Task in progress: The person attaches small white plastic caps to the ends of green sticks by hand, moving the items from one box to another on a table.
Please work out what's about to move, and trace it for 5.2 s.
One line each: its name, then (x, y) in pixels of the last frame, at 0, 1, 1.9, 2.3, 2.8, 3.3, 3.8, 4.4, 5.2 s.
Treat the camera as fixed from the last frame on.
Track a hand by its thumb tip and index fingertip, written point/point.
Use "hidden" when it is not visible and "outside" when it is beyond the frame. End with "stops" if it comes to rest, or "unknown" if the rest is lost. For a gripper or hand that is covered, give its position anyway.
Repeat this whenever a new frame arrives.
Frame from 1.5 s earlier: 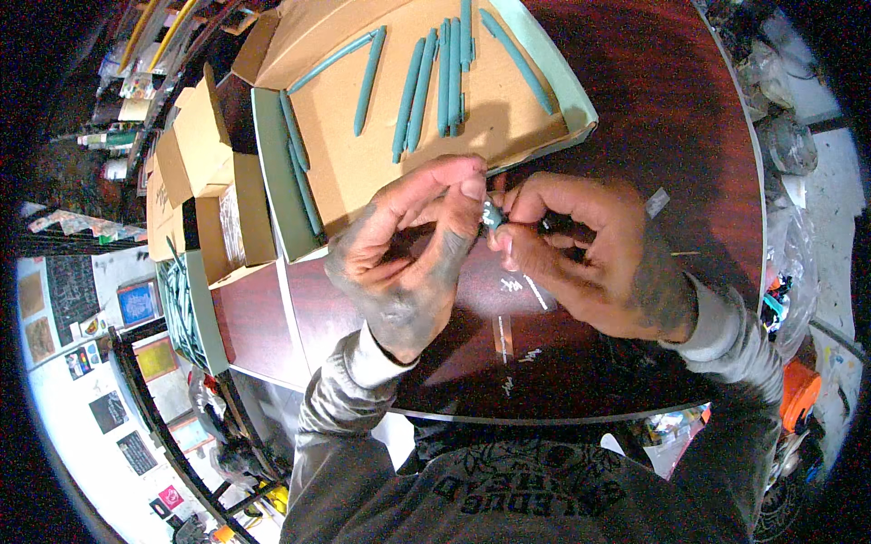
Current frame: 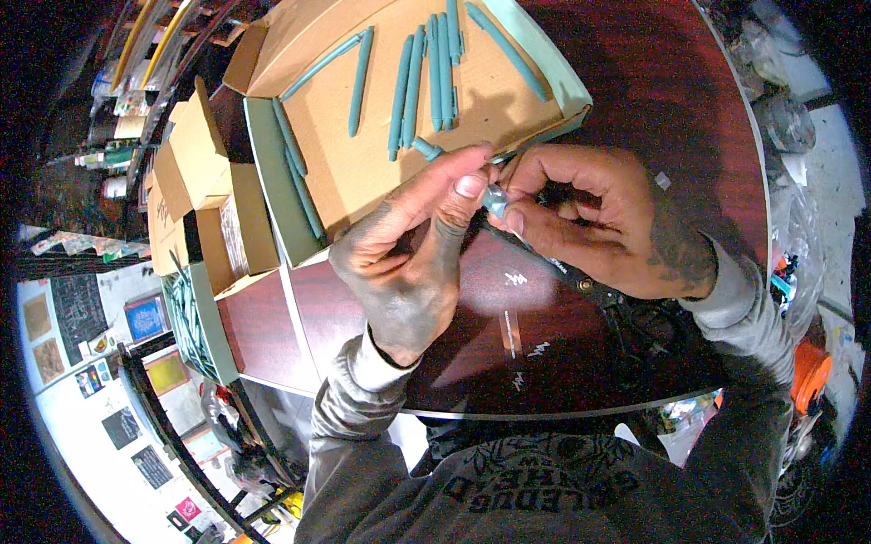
green pen with white lettering: (476, 188) (449, 180) (432, 180) (433, 173) (415, 171) (417, 172) (412, 173) (419, 187) (401, 180)
clear transfer film strip: (490, 199) (473, 198) (449, 184) (446, 182) (429, 197) (434, 199) (441, 209) (471, 216) (450, 200)
left hand: (471, 185)/(465, 151) (419, 168)/(415, 126) (419, 174)/(345, 114) (465, 191)/(464, 162) (436, 180)/(442, 161) (438, 183)/(443, 160) (444, 189)/(446, 161) (464, 201)/(454, 172) (433, 192)/(431, 164)
right hand: (514, 227)/(522, 216) (522, 238)/(535, 229) (522, 234)/(535, 235) (525, 233)/(544, 228) (521, 236)/(533, 233) (521, 237)/(534, 229) (503, 222)/(527, 183) (499, 220)/(529, 201) (503, 219)/(530, 204)

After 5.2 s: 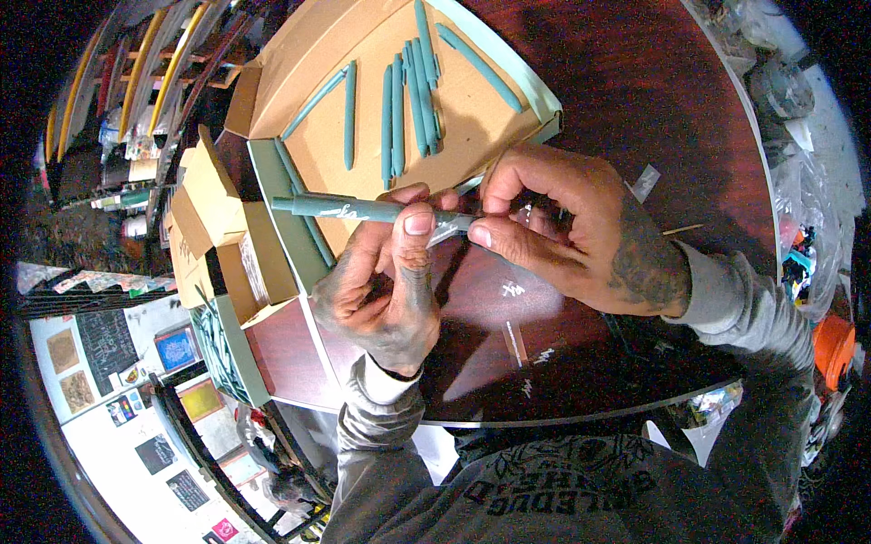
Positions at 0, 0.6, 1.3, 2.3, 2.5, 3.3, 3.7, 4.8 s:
green pen with white lettering: (385, 212) (374, 212) (376, 211) (386, 217) (375, 214) (358, 219) (357, 213) (401, 155)
clear transfer film strip: (433, 224) (420, 221) (421, 220) (434, 231) (408, 221) (392, 223) (385, 219) (412, 162)
left hand: (414, 220)/(413, 193) (394, 216)/(394, 188) (392, 213)/(396, 186) (424, 226)/(423, 194) (403, 219)/(403, 192) (364, 216)/(371, 187) (364, 211)/(371, 185) (485, 230)/(469, 170)
right hand: (485, 236)/(510, 219) (487, 235)/(506, 222) (487, 237)/(510, 219) (480, 242)/(504, 222) (487, 235)/(504, 217) (491, 235)/(512, 220) (517, 208)/(512, 193) (496, 235)/(493, 223)

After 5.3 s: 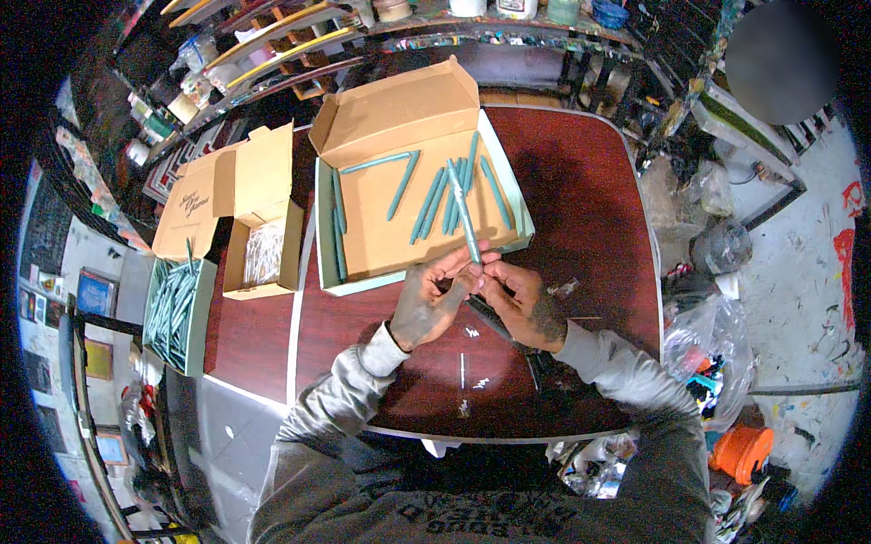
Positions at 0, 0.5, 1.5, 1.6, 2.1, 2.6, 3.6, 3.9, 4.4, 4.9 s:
green pen with white lettering: (465, 218) (453, 224) (446, 230) (449, 231) (452, 225) (455, 231) (445, 243) (459, 226) (442, 259) (433, 258)
clear transfer film strip: (467, 222) (456, 229) (451, 237) (453, 238) (456, 233) (458, 237) (450, 251) (462, 231) (448, 267) (442, 265)
left hand: (478, 273)/(486, 243) (458, 261)/(473, 235) (467, 266)/(479, 248) (468, 268)/(479, 251) (469, 265)/(478, 252) (470, 266)/(480, 252) (438, 219)/(450, 218) (478, 263)/(482, 242) (414, 217)/(440, 213) (394, 241)/(418, 230)
right hand: (479, 282)/(476, 282) (477, 282)/(474, 287) (481, 277)/(476, 278) (480, 281)/(475, 282) (488, 275)/(479, 290) (486, 277)/(477, 294) (471, 295)/(475, 295) (482, 285)/(483, 284) (476, 307)/(477, 319) (483, 289)/(485, 277)

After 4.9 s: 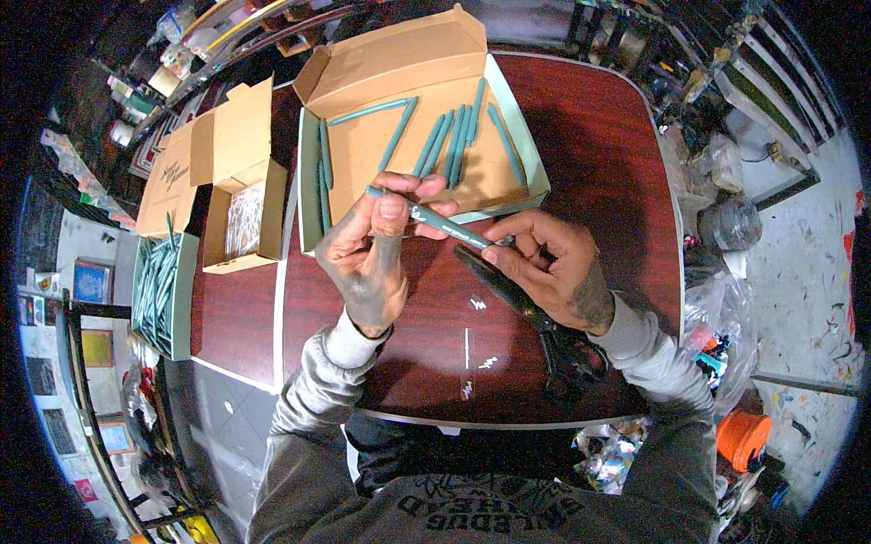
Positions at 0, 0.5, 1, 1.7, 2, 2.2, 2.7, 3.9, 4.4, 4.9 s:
green pen with white lettering: (433, 219) (438, 222) (435, 224) (439, 229) (451, 234) (456, 237) (455, 235) (474, 230) (457, 222) (445, 241)
clear transfer film strip: (444, 227) (450, 229) (450, 233) (457, 238) (468, 242) (472, 242) (472, 241) (501, 213) (492, 132) hidden
left hand: (385, 199)/(415, 185) (394, 208)/(425, 193) (393, 213)/(423, 199) (412, 216)/(430, 201) (444, 220)/(447, 207) (445, 224)/(447, 211) (444, 218)/(448, 207) (475, 199)/(479, 189) (464, 192)/(465, 160) (401, 166)/(443, 159)
right hand: (492, 256)/(495, 242) (492, 252)/(499, 243) (492, 253)/(500, 244) (493, 255)/(498, 243) (498, 252)/(501, 240) (497, 245)/(504, 237) (493, 246)/(497, 245) (539, 208)/(527, 229) (533, 95)/(532, 112) (750, 299)/(730, 319)

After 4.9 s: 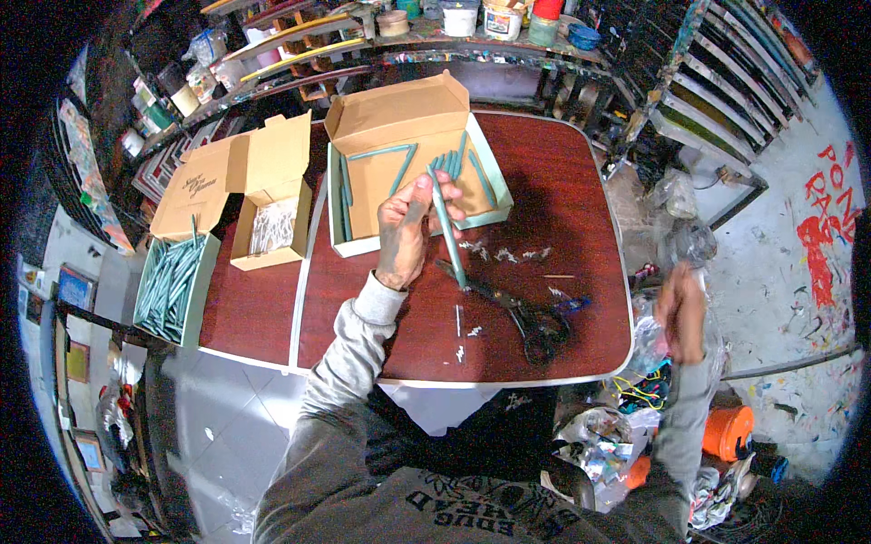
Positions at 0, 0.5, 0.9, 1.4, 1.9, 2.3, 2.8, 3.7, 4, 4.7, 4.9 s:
green pen with white lettering: (446, 228) (459, 287) (486, 401) (539, 463) (542, 447) (529, 432) (508, 427) (501, 424) (502, 425) (338, 323) (186, 254)
left hand: (423, 177)/(446, 178) (379, 244)/(418, 214) (423, 373)/(457, 338) (554, 432)/(574, 399) (542, 452)/(558, 465) (528, 452)/(547, 451) (503, 427)/(520, 442) (496, 432)/(513, 445) (501, 442)/(516, 452) (299, 287)/(322, 308) (165, 239)/(179, 232)
right hand: (684, 270)/(670, 289) (606, 430)/(608, 431) (618, 415)/(606, 405) (536, 505)/(502, 494) (530, 489)/(515, 470) (524, 482)/(503, 465) (516, 476)/(488, 460) (496, 479)/(475, 465) (493, 479)/(475, 467) (450, 433)/(429, 407) (433, 447)/(429, 434)

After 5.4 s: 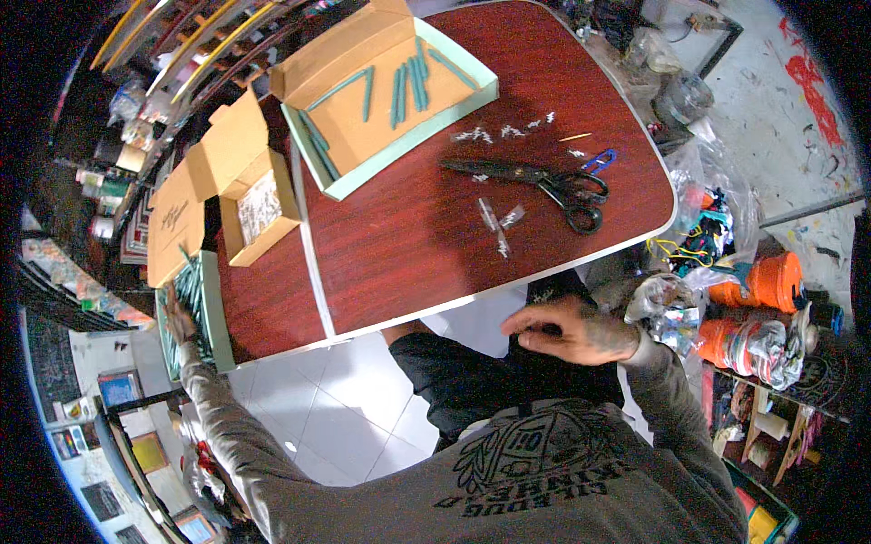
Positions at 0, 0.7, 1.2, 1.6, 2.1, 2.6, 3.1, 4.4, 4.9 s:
plain green pen: (324, 159) (324, 159) (324, 159) (324, 159) (326, 132) (389, 226) hidden (390, 221) (390, 221)
clear sticker strip with white lettering: hidden hidden hidden hidden hidden (231, 183) (336, 206) (430, 274) (445, 292)
left hand: (183, 295)/(177, 279) (208, 238)/(205, 225) (266, 169)/(253, 176) (264, 209)/(258, 206) (244, 190)/(241, 192) (222, 180)/(225, 173) (306, 176)/(305, 172) (468, 331)/(467, 334) (421, 329)/(406, 300)
right hand: (528, 341)/(515, 329) (465, 186)/(451, 172) (452, 120)/(446, 114) (341, 165)/(349, 154) (331, 146)/(349, 142) (417, 234)/(418, 219) (337, 203)/(338, 205) (449, 276)/(444, 292) (462, 273)/(469, 255)

